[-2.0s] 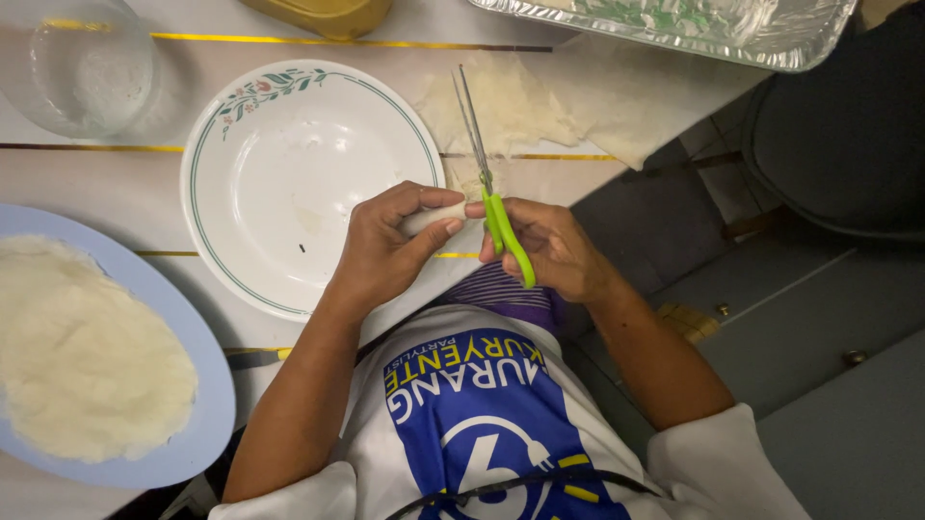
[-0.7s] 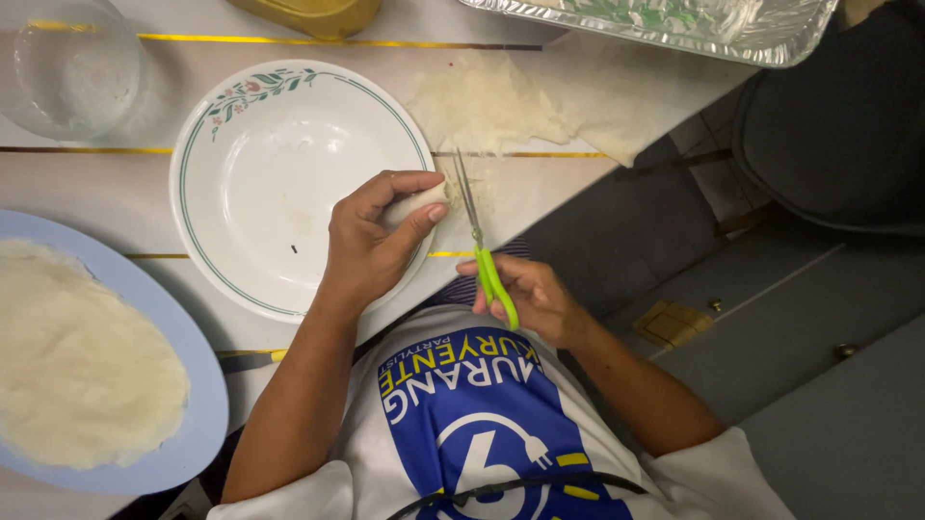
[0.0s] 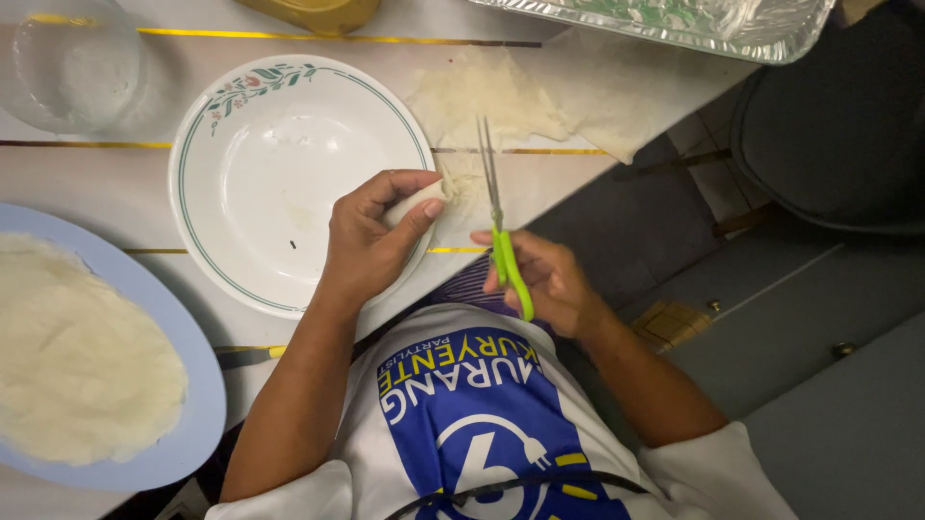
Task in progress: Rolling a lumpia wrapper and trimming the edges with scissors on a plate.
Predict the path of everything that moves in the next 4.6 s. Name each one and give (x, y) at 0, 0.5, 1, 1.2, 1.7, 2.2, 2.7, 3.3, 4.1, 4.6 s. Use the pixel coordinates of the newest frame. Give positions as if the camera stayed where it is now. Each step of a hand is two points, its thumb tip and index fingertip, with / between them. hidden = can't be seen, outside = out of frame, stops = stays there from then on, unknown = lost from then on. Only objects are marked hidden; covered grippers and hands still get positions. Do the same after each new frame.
green-handled scissors: (499, 225) (486, 199) (493, 221) (498, 208) (474, 246) stops
right hand: (505, 297)/(477, 239) (499, 285)/(468, 213) (505, 293)/(476, 239) (508, 288)/(476, 229) (489, 313)/(460, 269) (489, 310)/(458, 267) stops

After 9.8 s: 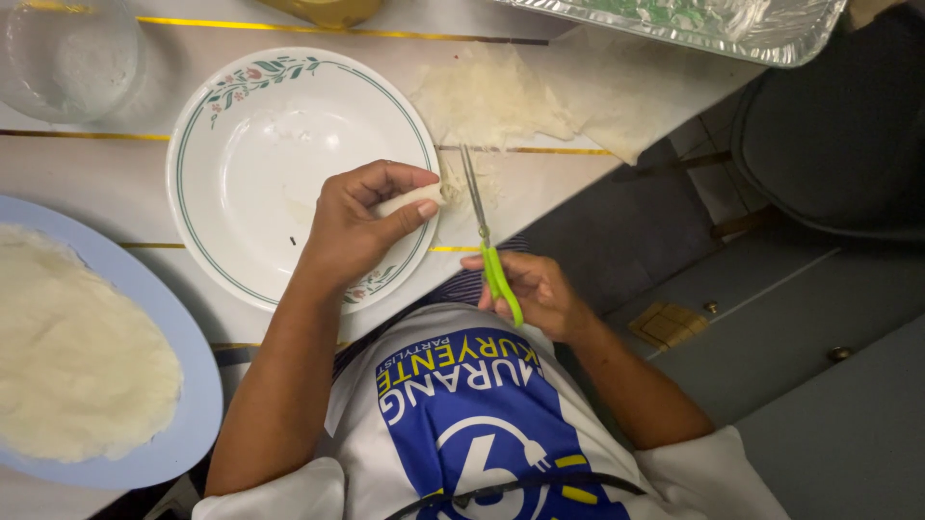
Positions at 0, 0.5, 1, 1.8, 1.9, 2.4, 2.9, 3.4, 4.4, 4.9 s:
green-handled scissors: (486, 240) (494, 197) (474, 190) (478, 190) (486, 186) (478, 190) (503, 190) (505, 199) (499, 233) (485, 247)
rolled lumpia wrapper: (409, 201) (418, 208) (418, 212) (421, 218) (419, 216) (421, 217) (415, 216) (416, 219) (422, 211) (434, 209)
left hand: (436, 206)/(432, 183) (441, 211)/(443, 190) (441, 210)/(447, 196) (449, 225)/(445, 198) (449, 222)/(445, 197) (450, 225)/(446, 202) (447, 222)/(444, 201) (448, 226)/(444, 200) (449, 213)/(449, 198) (458, 205)/(459, 197)
right hand: (497, 305)/(468, 263) (506, 280)/(470, 214) (489, 269)/(459, 211) (492, 268)/(461, 215) (495, 266)/(461, 213) (491, 267)/(462, 217) (519, 273)/(474, 217) (518, 288)/(476, 220) (510, 300)/(479, 253) (503, 313)/(467, 270)

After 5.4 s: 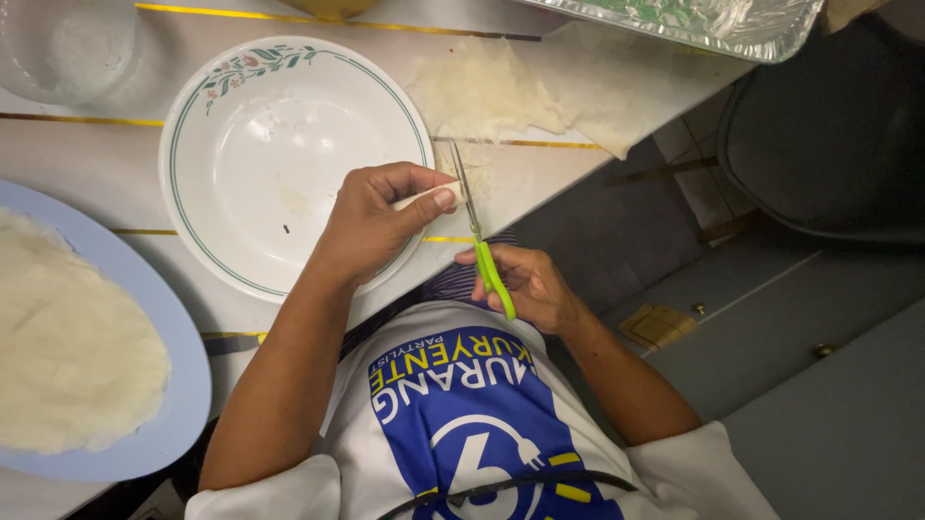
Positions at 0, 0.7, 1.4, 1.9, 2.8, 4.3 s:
green-handled scissors: (477, 235) (474, 236) (478, 226) (493, 164) (372, 172) (337, 180)
rolled lumpia wrapper: (429, 195) (428, 200) (408, 202) (389, 204) (334, 238) (329, 235)
left hand: (456, 193)/(454, 185) (455, 198)/(452, 190) (430, 200)/(434, 185) (410, 214)/(398, 178) (352, 253)/(335, 217) (345, 256)/(333, 232)
right hand: (492, 301)/(462, 258) (483, 297)/(462, 261) (488, 287)/(460, 255) (481, 239)/(493, 178) (431, 190)/(408, 147) (338, 259)/(333, 216)

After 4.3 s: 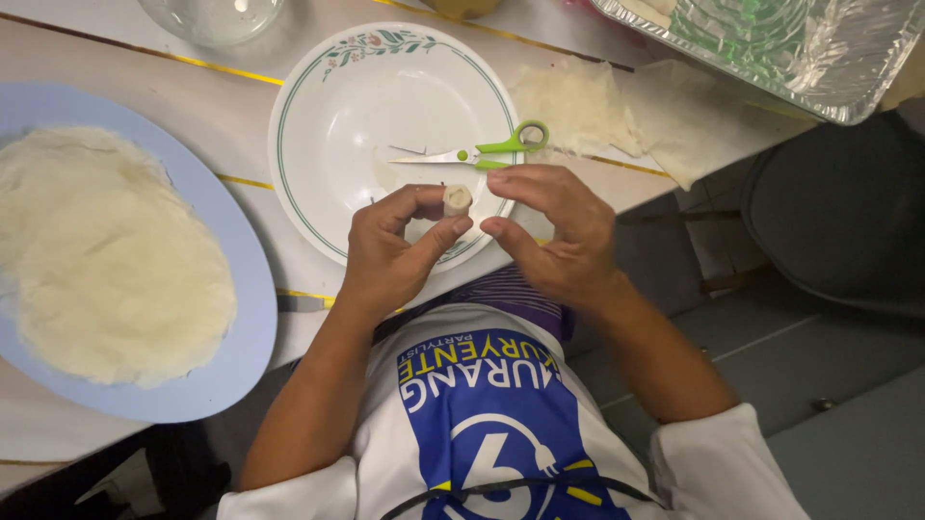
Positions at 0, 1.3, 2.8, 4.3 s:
rolled lumpia wrapper: (455, 204) (459, 212) (457, 226) (449, 223)
right hand: (479, 223)/(490, 181) (465, 213)/(468, 204) (473, 226)/(473, 219) (516, 166)/(515, 144)

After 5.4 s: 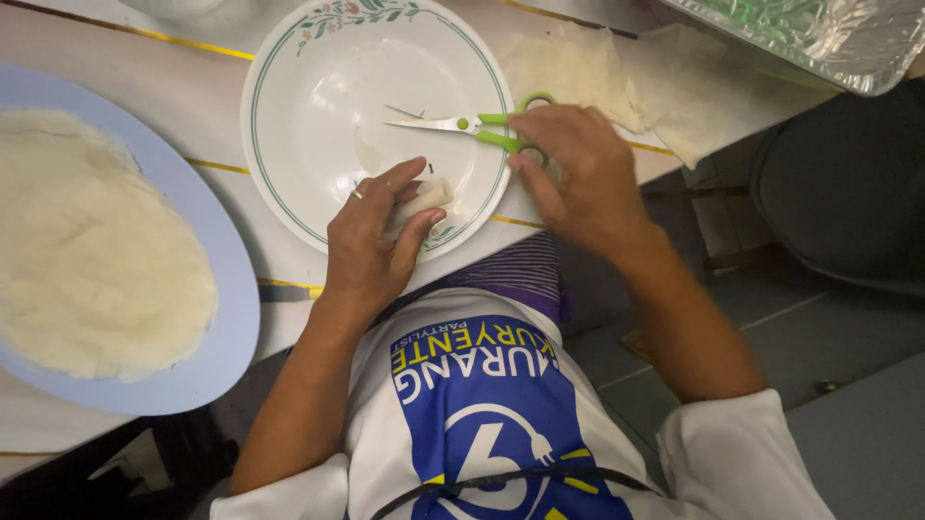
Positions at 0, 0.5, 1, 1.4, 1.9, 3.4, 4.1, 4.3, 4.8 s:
rolled lumpia wrapper: (422, 202) (415, 219) (396, 247) (370, 263) (308, 244) (302, 240) (333, 244) (342, 246) (335, 250)
left hand: (436, 212)/(420, 167) (429, 225)/(418, 177) (408, 252)/(393, 209) (390, 265)/(374, 238) (333, 249)/(315, 222) (331, 238)/(304, 197) (359, 243)/(337, 202) (364, 248)/(340, 208) (358, 248)/(337, 211)
right hand: (509, 161)/(505, 126) (426, 231)/(417, 186) (409, 254)/(401, 228) (388, 268)/(381, 216) (329, 218)/(309, 149) (326, 229)/(314, 200) (348, 229)/(349, 230) (345, 222)/(348, 230) (350, 241)/(339, 229)

